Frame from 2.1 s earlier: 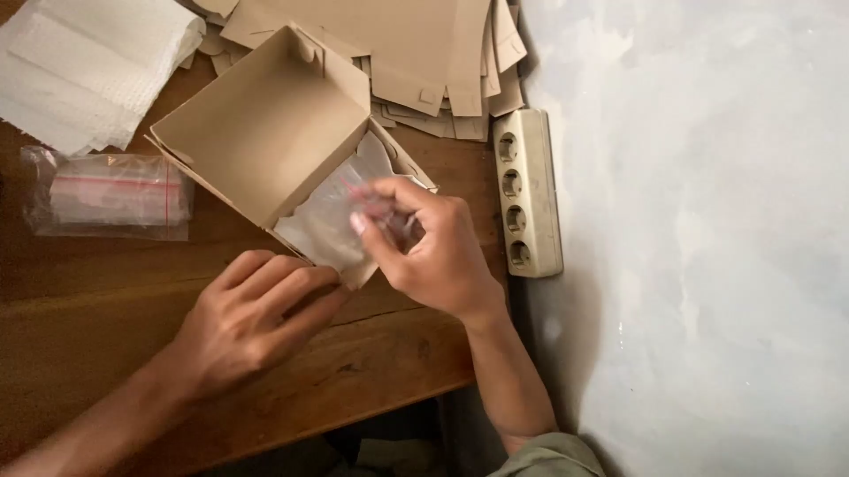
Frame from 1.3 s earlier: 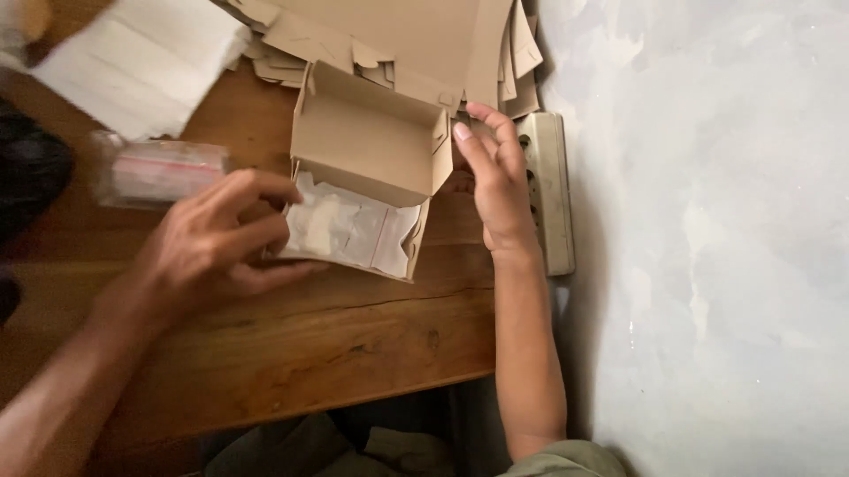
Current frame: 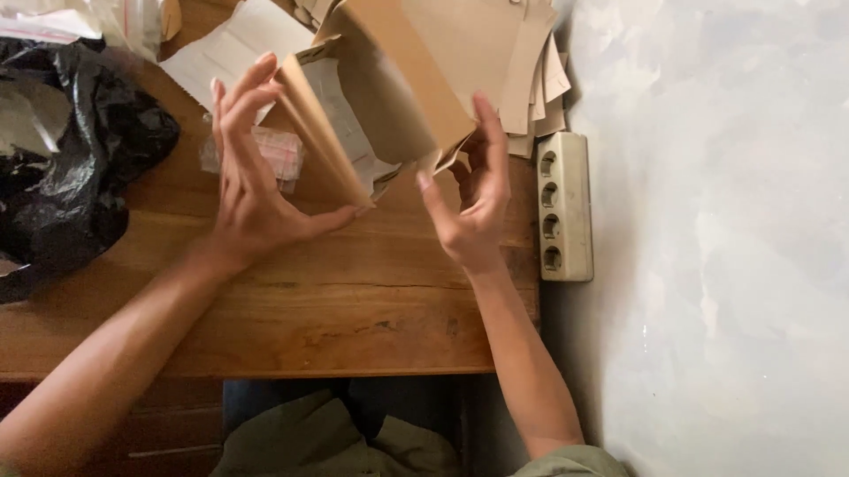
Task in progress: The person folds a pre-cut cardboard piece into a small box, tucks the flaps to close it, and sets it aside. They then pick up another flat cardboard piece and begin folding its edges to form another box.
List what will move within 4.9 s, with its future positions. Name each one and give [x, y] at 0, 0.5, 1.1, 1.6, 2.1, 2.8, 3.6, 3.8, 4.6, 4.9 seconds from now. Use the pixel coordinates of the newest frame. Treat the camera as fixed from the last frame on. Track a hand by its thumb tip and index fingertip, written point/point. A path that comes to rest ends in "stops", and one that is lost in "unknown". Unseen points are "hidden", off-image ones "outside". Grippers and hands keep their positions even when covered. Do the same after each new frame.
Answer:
small folded brown cardboard box: [382, 99] [336, 114] [334, 114] [344, 124] [368, 115] [347, 124] [326, 124] [321, 119] [325, 113] [329, 114]
left hand: [366, 202]/[273, 93] [365, 198]/[307, 99] [361, 196]/[308, 97] [362, 208]/[323, 105] [372, 193]/[341, 114] [387, 202]/[353, 143] [361, 172]/[349, 156] [349, 174]/[343, 162] [360, 187]/[352, 174] [358, 189]/[359, 179]
right hand: [418, 173]/[482, 99] [390, 203]/[401, 140] [400, 203]/[404, 144] [374, 202]/[405, 143] [423, 166]/[456, 111] [412, 166]/[431, 110] [382, 189]/[398, 141] [371, 193]/[394, 140] [369, 196]/[384, 177] [371, 190]/[385, 178]

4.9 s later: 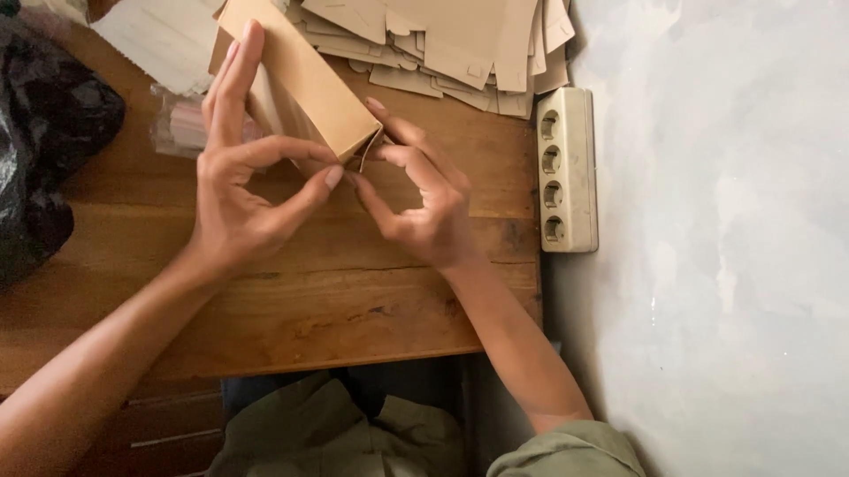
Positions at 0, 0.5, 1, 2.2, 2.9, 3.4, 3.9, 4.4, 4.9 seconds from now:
small folded brown cardboard box: [295, 82] [301, 80] [281, 81] [308, 89] [332, 90] [329, 84] [316, 86] [342, 128] [457, 136]
left hand: [337, 170]/[337, 159] [343, 164]/[355, 148] [337, 159]/[325, 159] [336, 162]/[321, 158] [358, 213]/[215, 32] [339, 174]/[287, 72] [354, 197]/[247, 77] [348, 205]/[324, 88] [381, 232]/[386, 173]
right hand: [351, 170]/[366, 155] [375, 158]/[385, 145] [358, 174]/[366, 157] [349, 183]/[379, 134] [384, 140]/[403, 115] [381, 161]/[397, 109] [373, 171]/[373, 109] [346, 181]/[382, 83] [459, 178]/[481, 117]

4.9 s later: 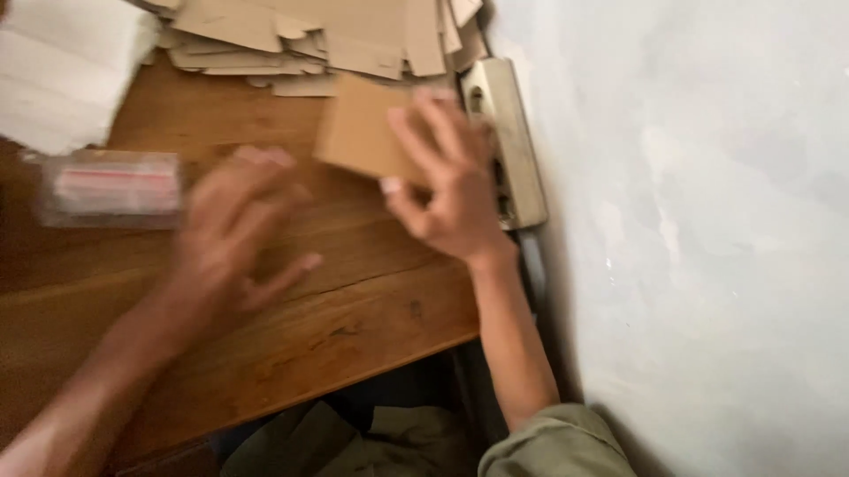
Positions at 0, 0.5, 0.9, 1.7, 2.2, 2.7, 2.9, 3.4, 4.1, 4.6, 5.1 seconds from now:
small folded brown cardboard box: [382, 133] [419, 122] stops
flat pre-cut cardboard sheet: [332, 21] [332, 21] [332, 21] [332, 21] [332, 21] [332, 21] [332, 21] [332, 21] outside outside [275, 174]
left hand: [317, 253]/[304, 192] [320, 264]/[313, 219] [315, 244]/[305, 218] [305, 251]/[289, 205] [298, 257]/[275, 203] [297, 241]/[284, 204] [295, 239]/[285, 193] [301, 251]/[293, 234] [258, 199]/[239, 173] [248, 189]/[234, 165] [147, 169]/[174, 169]
right hand: [387, 180]/[395, 112] [423, 166]/[427, 102] [439, 169]/[407, 120] outside outside outside outside [149, 49]/[145, 50] [295, 37]/[291, 25] outside [320, 283]/[351, 291]

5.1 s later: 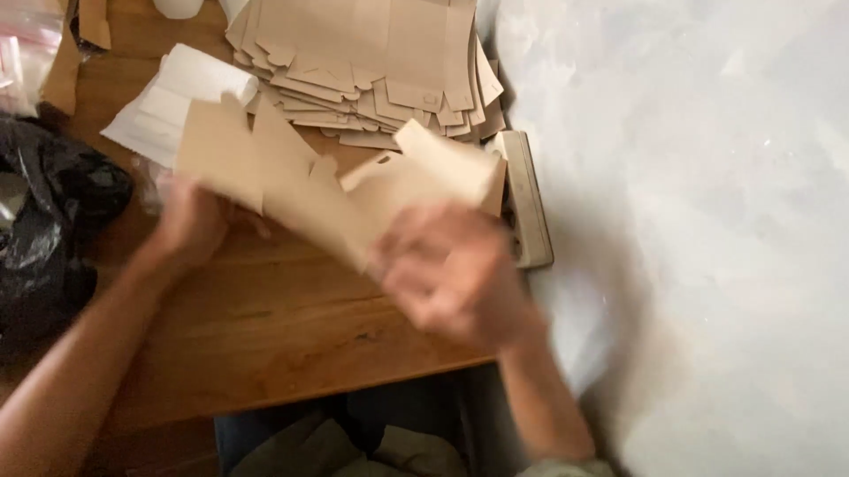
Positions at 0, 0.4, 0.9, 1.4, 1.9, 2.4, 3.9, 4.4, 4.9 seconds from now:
flat pre-cut cardboard sheet: [338, 192] [287, 330] [290, 355] [286, 343] [291, 312] [291, 312] [285, 305] stops
pack of small red-striped zip bags: [154, 188] [154, 188] [154, 188] [203, 198] [485, 251] [486, 263] [477, 265] stops
left hand: [231, 189]/[252, 191] [217, 173]/[237, 163] [277, 362]/[282, 297] [314, 394]/[324, 332] [308, 370]/[329, 317] [357, 356]/[327, 276] [299, 363]/[242, 277] [295, 368]/[241, 272] [363, 357]/[313, 265]
right hand: [370, 262]/[390, 273] [321, 394]/[318, 386] [314, 277]/[307, 256] [241, 202]/[228, 197] [501, 263]/[495, 256] [485, 298]/[483, 278] [287, 297]/[292, 239] [363, 313]/[382, 255] [370, 314]/[387, 257]

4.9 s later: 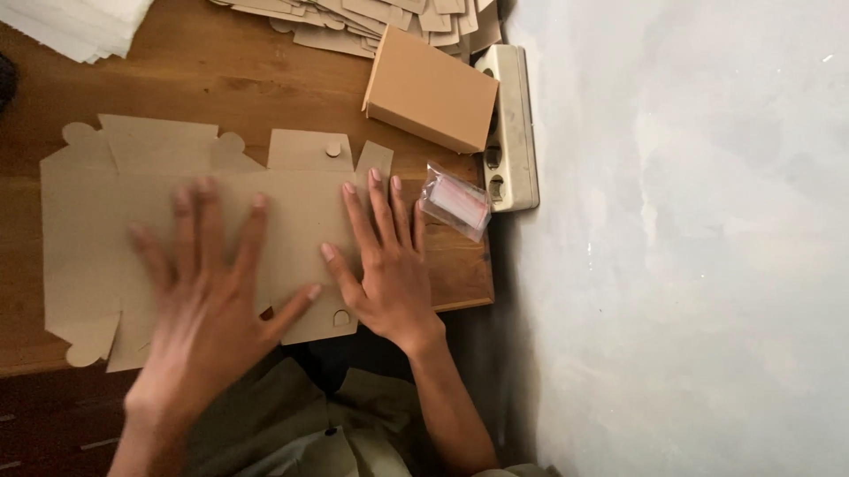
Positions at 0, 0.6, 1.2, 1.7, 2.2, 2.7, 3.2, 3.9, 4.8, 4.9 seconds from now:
flat pre-cut cardboard sheet: [225, 238] [225, 238] [225, 238] [225, 238] [182, 244] [173, 243] [176, 235] stops
left hand: [315, 295]/[256, 188] [234, 265]/[157, 165] [131, 253]/[34, 181] [318, 285]/[308, 209] [304, 290]/[276, 204] [315, 258]/[294, 179] [312, 249]/[304, 185] [308, 249]/[295, 186] [302, 250]/[296, 192] [301, 251]/[295, 192]
right hand: [326, 249]/[348, 184] [325, 249]/[345, 185] [326, 248]/[344, 186] [387, 257]/[379, 241] [369, 267]/[365, 242] [325, 277]/[315, 269] [330, 269]/[343, 242] [320, 167]/[342, 164] [318, 203]/[348, 169] [315, 183]/[351, 172]

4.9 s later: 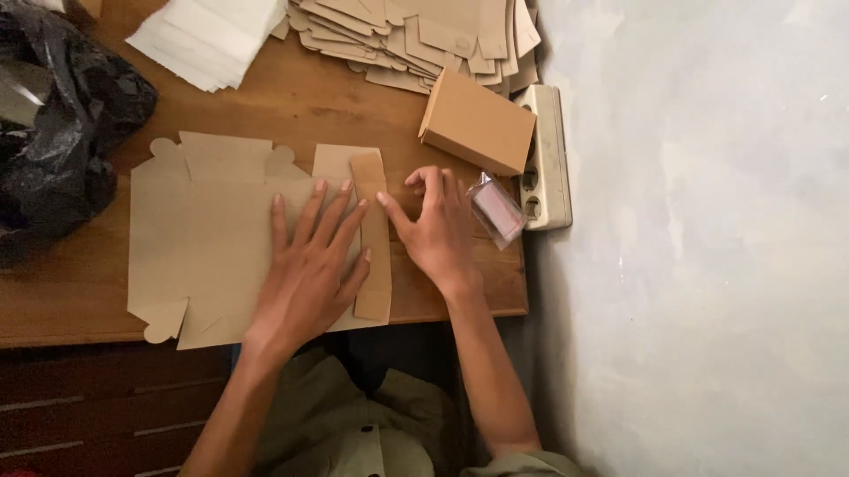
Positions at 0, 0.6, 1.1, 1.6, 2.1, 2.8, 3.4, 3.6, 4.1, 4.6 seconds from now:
right hand: [381, 197]/[410, 189] [381, 258]/[399, 248] [378, 235]/[398, 215] [379, 204]/[397, 184] [381, 286]/[395, 248] [375, 184]/[399, 175] [379, 279]/[394, 249] [378, 274]/[393, 245] [380, 184]/[402, 175] [382, 269]/[392, 240]

